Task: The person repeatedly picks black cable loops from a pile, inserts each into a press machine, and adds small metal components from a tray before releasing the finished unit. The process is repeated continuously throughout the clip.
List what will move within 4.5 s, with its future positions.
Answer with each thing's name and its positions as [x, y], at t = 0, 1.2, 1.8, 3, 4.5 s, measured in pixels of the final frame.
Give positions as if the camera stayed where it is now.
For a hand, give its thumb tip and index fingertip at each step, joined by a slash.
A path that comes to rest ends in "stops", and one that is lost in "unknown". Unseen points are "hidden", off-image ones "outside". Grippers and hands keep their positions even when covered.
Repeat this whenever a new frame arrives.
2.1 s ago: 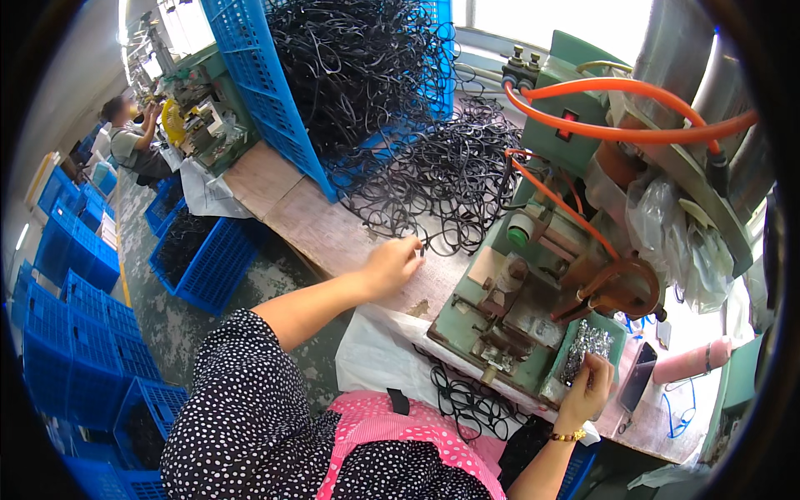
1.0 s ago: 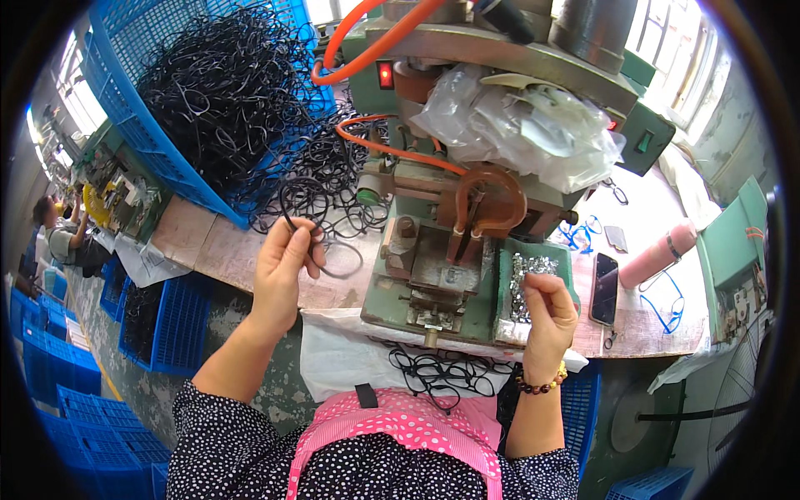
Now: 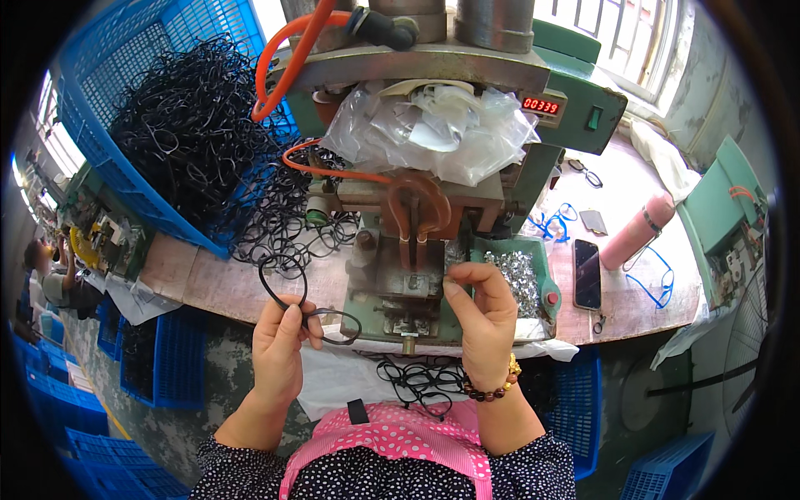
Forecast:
black eyeglass frame: [306, 307] [325, 214] [423, 271] [501, 255] [456, 334]
left hand: [290, 309]/[303, 300] [302, 227]/[311, 211] [391, 289]/[398, 281] [402, 293]/[393, 266] [272, 244]/[272, 239]
right hand: [448, 289]/[453, 274] [416, 283]/[441, 247] [451, 285]/[459, 250] [522, 285]/[524, 283] [519, 297]/[516, 287]

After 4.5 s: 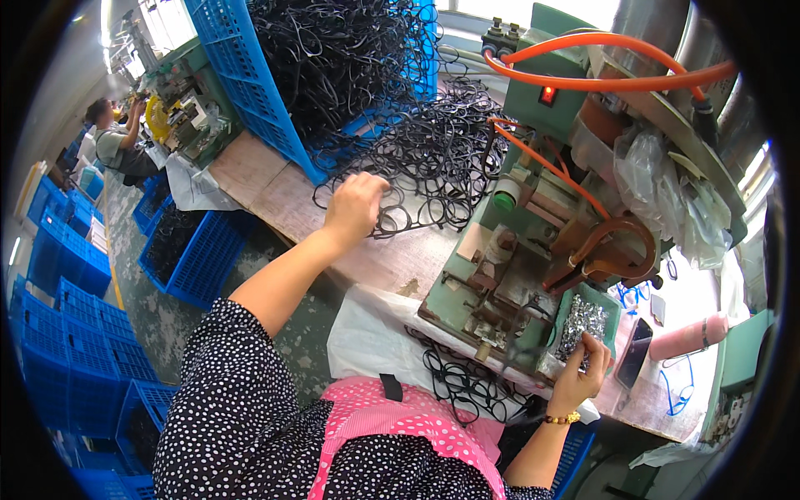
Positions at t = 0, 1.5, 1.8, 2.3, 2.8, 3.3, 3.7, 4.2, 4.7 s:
black eyeglass frame: [381, 206] [454, 231] [470, 194] [535, 288] [547, 318] [583, 309] [583, 309] [583, 309] hidden
black eyeglass frame: hidden hidden [334, 230] [334, 230] [334, 230] [334, 230] [337, 222] [330, 213] [337, 210]
left hand: [379, 193]/[381, 187] [469, 240]/[479, 227] [489, 216]/[493, 205] [533, 304]/[532, 292] [537, 325]/[542, 302] [455, 281]/[462, 264] [356, 224]/[350, 205] [333, 221]/[326, 219] [395, 184]/[374, 180]
right hand: [584, 347]/[586, 338] [535, 299]/[567, 275] [530, 295]/[565, 266] [594, 330]/[613, 310] [567, 350]/[574, 344] [596, 342]/[597, 339] [587, 341]/[593, 336] stops

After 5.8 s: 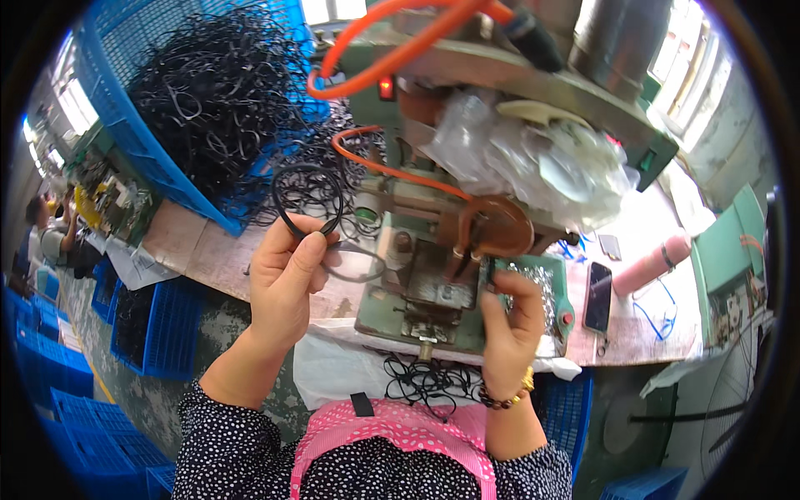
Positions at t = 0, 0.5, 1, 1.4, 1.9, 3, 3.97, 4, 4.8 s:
black eyeglass frame: [325, 229] [357, 201] [452, 280] [451, 277] [491, 302] [517, 256] [517, 256] [517, 256] hidden
black eyeglass frame: hidden hidden hidden hidden hidden hidden [310, 261] [310, 262] [288, 226]
left hand: [314, 234]/[321, 226] [345, 220]/[356, 209] [437, 307]/[444, 296] [442, 299]/[439, 286] [462, 321]/[458, 296] [304, 268]/[293, 247] [313, 269]/[311, 264] [310, 267]/[311, 260] [280, 232]/[292, 214]
right hand: [488, 300]/[496, 285] [447, 289]/[479, 252] [486, 296]/[500, 269] [555, 300]/[566, 281] [541, 318]/[545, 306] [541, 300]/[542, 297] [540, 307]/[539, 304] stops

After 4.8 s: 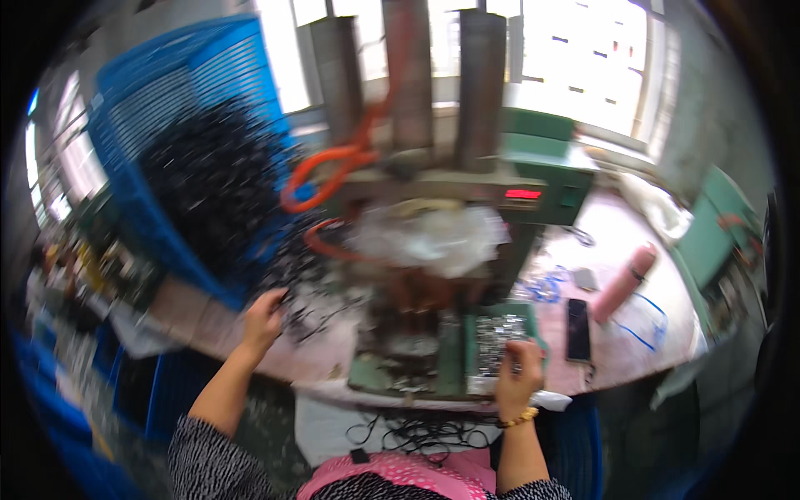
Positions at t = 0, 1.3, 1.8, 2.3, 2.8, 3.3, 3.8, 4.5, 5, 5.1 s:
black eyeglass frame: [282, 304] [329, 304] [425, 332] [451, 345] [438, 342] [473, 325] stops
black eyeglass frame: hidden hidden hidden hidden hidden hidden hidden hidden [291, 318] [285, 298]
left hand: [276, 308]/[285, 292] [333, 326]/[357, 325] [402, 348]/[408, 338] [408, 355]/[413, 341] [405, 356]/[407, 339] [414, 353]/[410, 337] [329, 321]/[316, 302] [261, 292]/[261, 289] [300, 333]/[301, 326] [295, 307]/[294, 300]
right hand: [509, 353]/[508, 347] [415, 339]/[436, 310] [440, 350]/[439, 338] [448, 349]/[445, 340] [514, 351]/[517, 337] [503, 360]/[506, 356] [503, 344]/[506, 342] [507, 349]/[504, 339] stops

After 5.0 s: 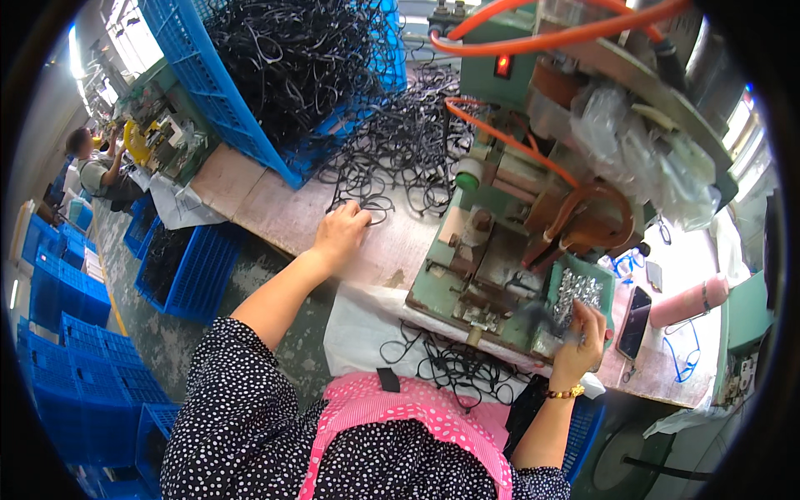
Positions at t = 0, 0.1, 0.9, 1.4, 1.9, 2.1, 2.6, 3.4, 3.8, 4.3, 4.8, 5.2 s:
black eyeglass frame: [354, 206] [353, 183] [378, 231] [465, 169] [531, 270] [528, 278] [539, 296] [560, 276] [560, 276] [560, 276] hidden hidden
black eyeglass frame: hidden hidden hidden hidden [397, 242] [397, 242] [397, 242] [353, 225] [349, 210] [377, 225] [428, 186] [443, 192]
left hand: [362, 225]/[367, 217] [366, 195]/[367, 187] [389, 212]/[387, 218] [440, 169]/[455, 178] [523, 286]/[515, 273] [524, 293]/[514, 275] [529, 309]/[522, 284] [355, 237]/[343, 213] [351, 202]/[357, 197] [359, 230]/[372, 211] [420, 206]/[429, 190] [456, 232]/[464, 218]
right hand: [577, 317]/[578, 304] [577, 316]/[577, 305] [550, 297]/[560, 288] [512, 277]/[546, 249] [563, 292]/[583, 270] [598, 309]/[618, 292] [586, 328]/[594, 315] [576, 312]/[581, 307] [577, 317]/[579, 312] [574, 320]/[576, 315] [534, 285]/[552, 265] [514, 276]/[548, 242]

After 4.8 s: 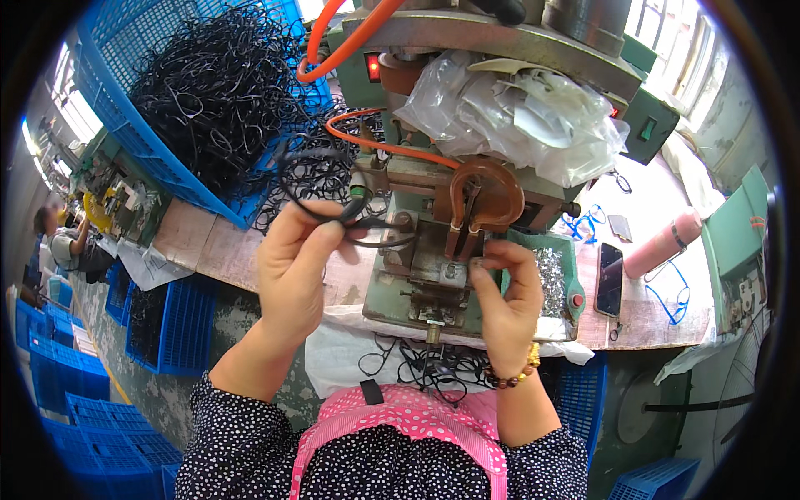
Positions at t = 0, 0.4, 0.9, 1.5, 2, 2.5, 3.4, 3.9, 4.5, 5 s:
black eyeglass frame: [344, 204] [363, 205] [473, 259] [516, 267] [522, 258] [522, 258] hidden hidden hidden hidden
black eyeglass frame: hidden hidden [309, 246] [309, 246] [309, 236] [310, 227] [421, 267] [361, 190] [476, 272] [473, 285]
black eyeglass frame: hidden hidden [315, 258] [315, 258] [314, 260] [313, 261] [383, 360] [402, 253] [451, 309] [474, 316]
left hand: [332, 226]/[338, 209] [368, 243]/[374, 227] [446, 280]/[444, 268] [463, 288]/[454, 267] [326, 228]/[324, 221] [304, 242]/[304, 234] [395, 279]/[405, 263] [349, 217]/[356, 202] [454, 287]/[452, 267] [449, 295]/[453, 271]
right hand: [477, 272]/[491, 248] [452, 268]/[480, 227] [545, 280]/[557, 256] [530, 291]/[535, 284] [549, 287]/[550, 284] [547, 291]/[546, 283] [488, 270]/[503, 248] [450, 269]/[480, 229] [551, 273]/[563, 254] [568, 294]/[574, 282]

